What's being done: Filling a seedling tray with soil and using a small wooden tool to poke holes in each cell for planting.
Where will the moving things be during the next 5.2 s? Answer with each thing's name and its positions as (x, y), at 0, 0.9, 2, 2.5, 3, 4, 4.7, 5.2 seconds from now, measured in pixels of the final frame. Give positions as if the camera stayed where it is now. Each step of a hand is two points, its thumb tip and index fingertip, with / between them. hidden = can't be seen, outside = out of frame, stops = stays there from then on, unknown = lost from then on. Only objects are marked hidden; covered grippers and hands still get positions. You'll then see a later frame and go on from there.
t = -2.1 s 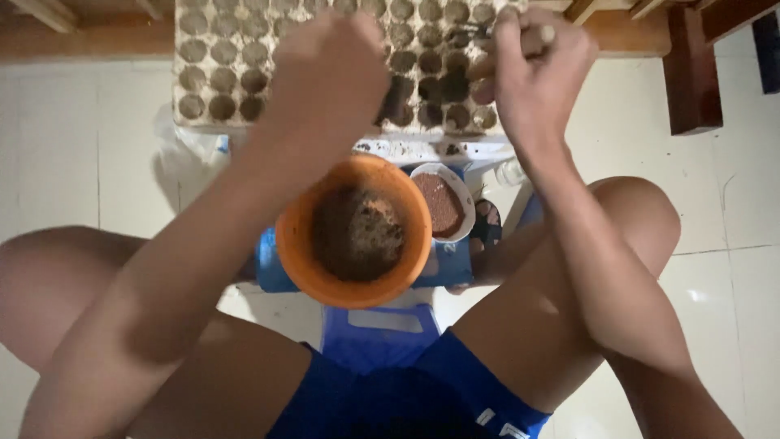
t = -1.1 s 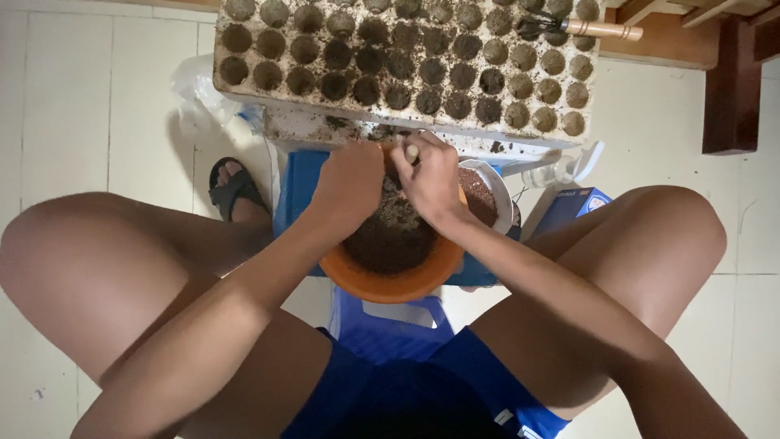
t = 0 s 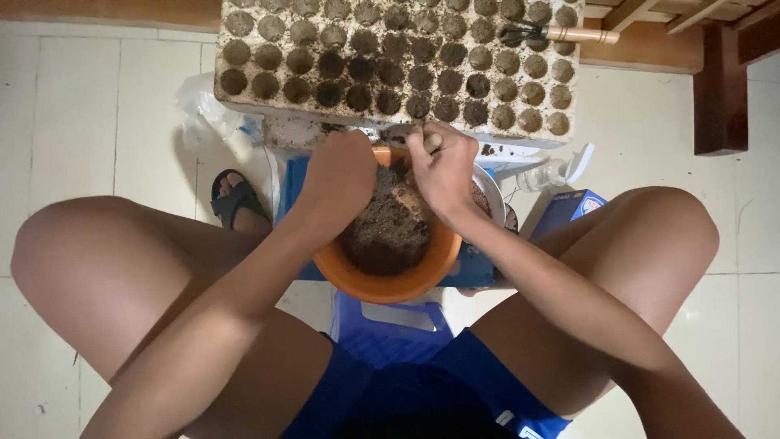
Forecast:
small wooden-handled spade with broad dark blade: (419, 157) (554, 66) (559, 29) (563, 31) (558, 36) (554, 36) (558, 30) (583, 24)
small wooden-handled trowel with pointed dark blade: hidden (460, 87) hidden hidden hidden (492, 57) (496, 49) (483, 24)
left hand: (363, 163)/(352, 167) (427, 61)/(442, 78) (496, 8)/(482, 54) (490, 16)/(485, 57) (481, 11)/(484, 52) (466, 34)/(471, 58) (471, 9)/(478, 34) outside/(457, 19)
right hand: (416, 134)/(422, 164) (592, 20)/(558, 63) outside/(568, 37) outside/(567, 38) outside/(563, 47) outside/(559, 40) outside/(560, 33) outside/(582, 25)

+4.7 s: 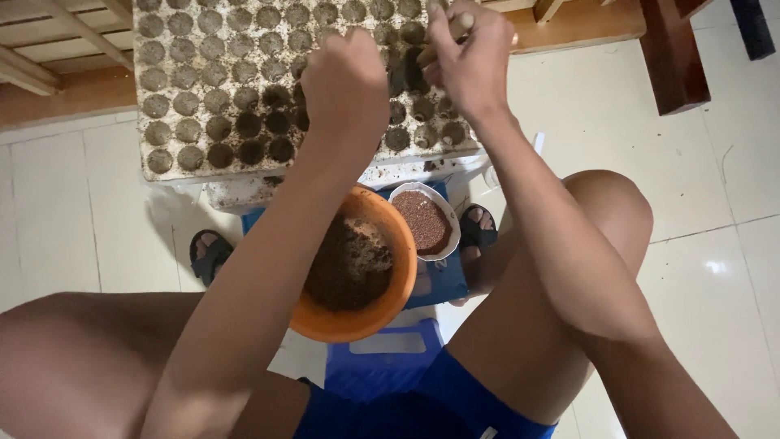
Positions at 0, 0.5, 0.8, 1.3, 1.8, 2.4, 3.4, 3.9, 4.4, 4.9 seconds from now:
small wooden-handled spade with broad dark blade: (434, 51) (455, 41) (447, 55) (454, 51) (429, 63) (432, 56) (441, 56) (435, 91) (418, 92) (413, 89)
small wooden-handled trowel with pointed dark blade: (390, 78) (365, 62) (361, 69) (370, 75) (390, 82) (391, 81) (313, 154) (273, 192) (263, 202) (265, 213)
left hand: (356, 48)/(368, 69) (312, 47)/(337, 63) (312, 54)/(333, 73) (332, 61)/(345, 79) (358, 58)/(362, 79) (362, 51)/(363, 80) (298, 140)/(262, 181) (256, 183)/(269, 208) (262, 193)/(219, 233) (268, 208)/(220, 234)
right hand: (431, 5)/(437, 54) outside/(456, 41) (462, 27)/(460, 51) (468, 9)/(468, 48) (417, 28)/(433, 63) (419, 16)/(435, 59) (452, 23)/(439, 54) (441, 49)/(439, 75) (420, 53)/(426, 85) (412, 45)/(435, 81)

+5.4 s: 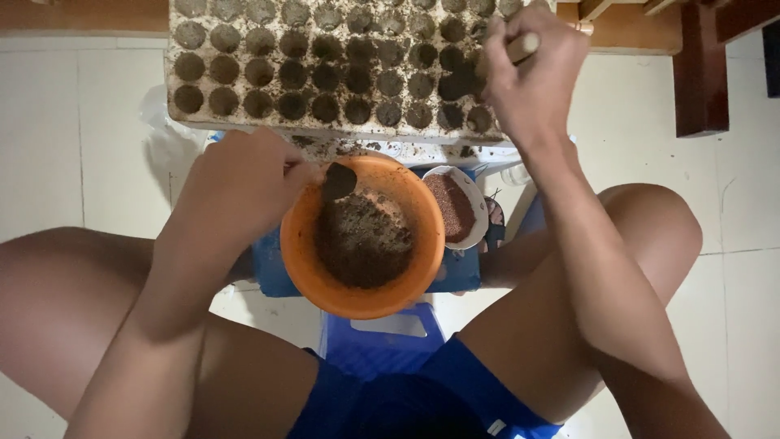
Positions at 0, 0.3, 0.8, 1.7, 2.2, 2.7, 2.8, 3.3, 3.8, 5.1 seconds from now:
small wooden-handled spade with broad dark blade: (487, 67) (486, 66) (477, 115) (382, 182) (410, 165) (524, 94) (530, 65) (504, 48) (508, 53) (527, 49)
small wooden-handled trowel with pointed dark blade: (316, 176) (315, 175) (306, 181) (339, 184) (354, 185) (438, 115) (457, 89) hidden hidden hidden
left hand: (307, 172)/(264, 177) (315, 169)/(272, 201) (304, 174)/(265, 199) (341, 196)/(339, 210) (338, 171)/(329, 192) (389, 108)/(406, 108) (406, 68)/(427, 77) (421, 54)/(436, 64) (429, 50)/(440, 63) (449, 28)/(452, 56)
right hand: (497, 22)/(499, 54) (498, 20)/(505, 56) (495, 69)/(480, 103) (376, 164)/(381, 185) (403, 142)/(415, 171) (542, 30)/(529, 99) outside/(530, 52) (509, 0)/(525, 43) (518, 12)/(519, 48) (539, 12)/(539, 33)

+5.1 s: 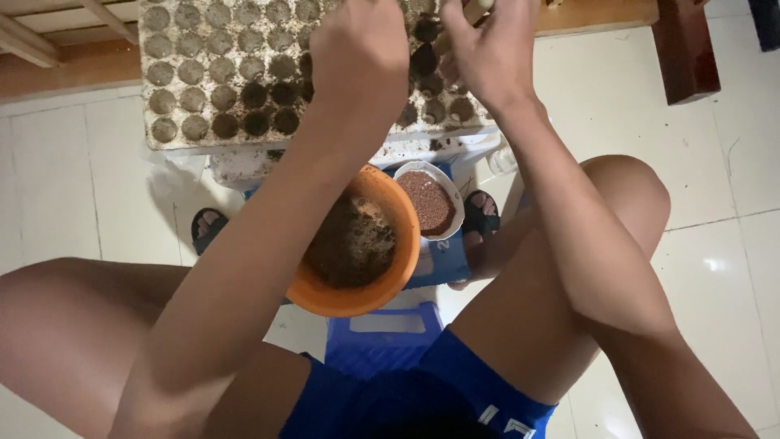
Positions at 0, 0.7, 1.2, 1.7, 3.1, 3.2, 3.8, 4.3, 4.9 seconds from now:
small wooden-handled spade with broad dark blade: (446, 37) (440, 52) (447, 48) (448, 47) (482, 81) (450, 105) (440, 87) (360, 185) (342, 196)
small wooden-handled trowel with pointed dark blade: hidden hidden hidden hidden (294, 122) (285, 172) (267, 213) hidden hidden
left hand: (376, 29)/(381, 53) (386, 54)/(395, 65) (388, 52)/(397, 68) (389, 49)/(396, 52) (288, 104)/(224, 155) (281, 165)/(269, 198) (267, 207)/(224, 239) (276, 216)/(280, 232) (259, 220)/(265, 239)
right hand: (449, 1)/(453, 19) (431, 11)/(461, 44) (445, 9)/(459, 48) (443, 0)/(460, 47) (509, 37)/(486, 83) (467, 52)/(459, 95) (464, 44)/(444, 87) (354, 164)/(369, 184) (332, 180)/(342, 201)

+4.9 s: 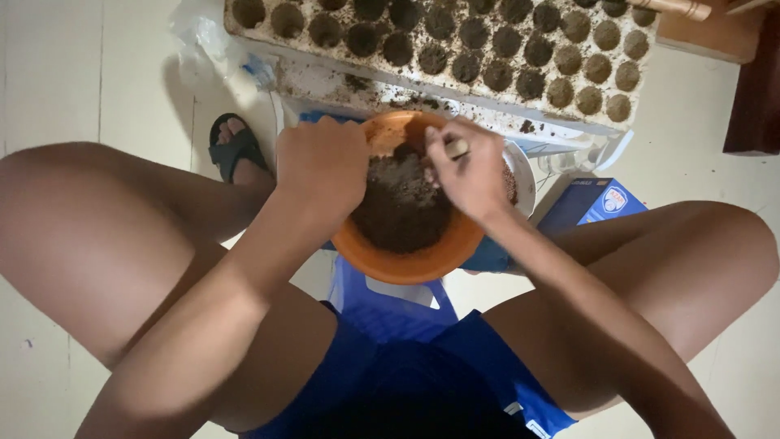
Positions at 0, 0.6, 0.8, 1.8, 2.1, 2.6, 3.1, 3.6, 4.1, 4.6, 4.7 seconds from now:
small wooden-handled spade with broad dark blade: (435, 160) (444, 158) (452, 159) (437, 170) (432, 176) (435, 172) (444, 157) (467, 148) outside outside outside
small wooden-handled trowel with pointed dark blade: hidden hidden hidden hidden hidden hidden hidden (415, 165) outside outside outside
left hand: (333, 159)/(338, 183) (347, 147)/(349, 176) (357, 151)/(356, 174) (377, 162)/(372, 183) (382, 176)/(387, 181) (384, 177)/(377, 188) (387, 146)/(379, 166) (399, 120)/(393, 151) outside outside outside
right hand: (430, 138)/(433, 165) (443, 132)/(452, 168) (458, 135)/(466, 163) (437, 149)/(444, 174) (429, 150)/(437, 174) (436, 145)/(443, 175) (449, 134)/(454, 160) (472, 116)/(476, 151) outside outside outside

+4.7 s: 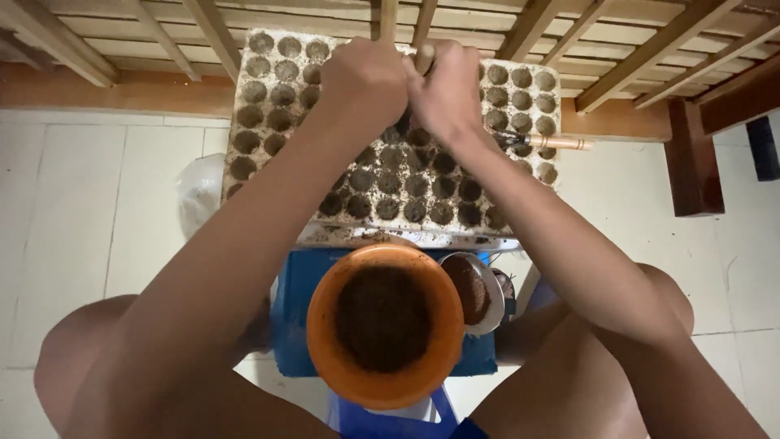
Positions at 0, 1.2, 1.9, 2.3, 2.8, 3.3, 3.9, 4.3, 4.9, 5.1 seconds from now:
small wooden-handled spade with broad dark blade: (413, 95) (436, 108) (436, 118) (429, 117) (432, 116) (433, 103) (430, 103) (472, 151) (437, 308) (438, 303)
small wooden-handled trowel with pointed dark blade: (390, 127) (393, 121) (344, 133) (358, 126) (380, 128) (380, 120) (382, 118) (366, 146) hidden hidden
left hand: (377, 92)/(373, 90) (362, 90)/(366, 115) (335, 129)/(315, 160) (355, 122)/(328, 158) (362, 122)/(358, 154) (369, 119)/(360, 126) (367, 120)/(366, 134) (354, 131)/(335, 159) (342, 277)/(343, 293) (348, 293)/(351, 307)
right hand: (413, 65)/(417, 92) (433, 70)/(428, 101) (451, 88)/(445, 110) (448, 92)/(436, 116) (444, 88)/(434, 111) (444, 74)/(435, 98) (436, 73)/(430, 98) (500, 119)/(493, 138) (444, 292)/(441, 303) (443, 285)/(445, 302)

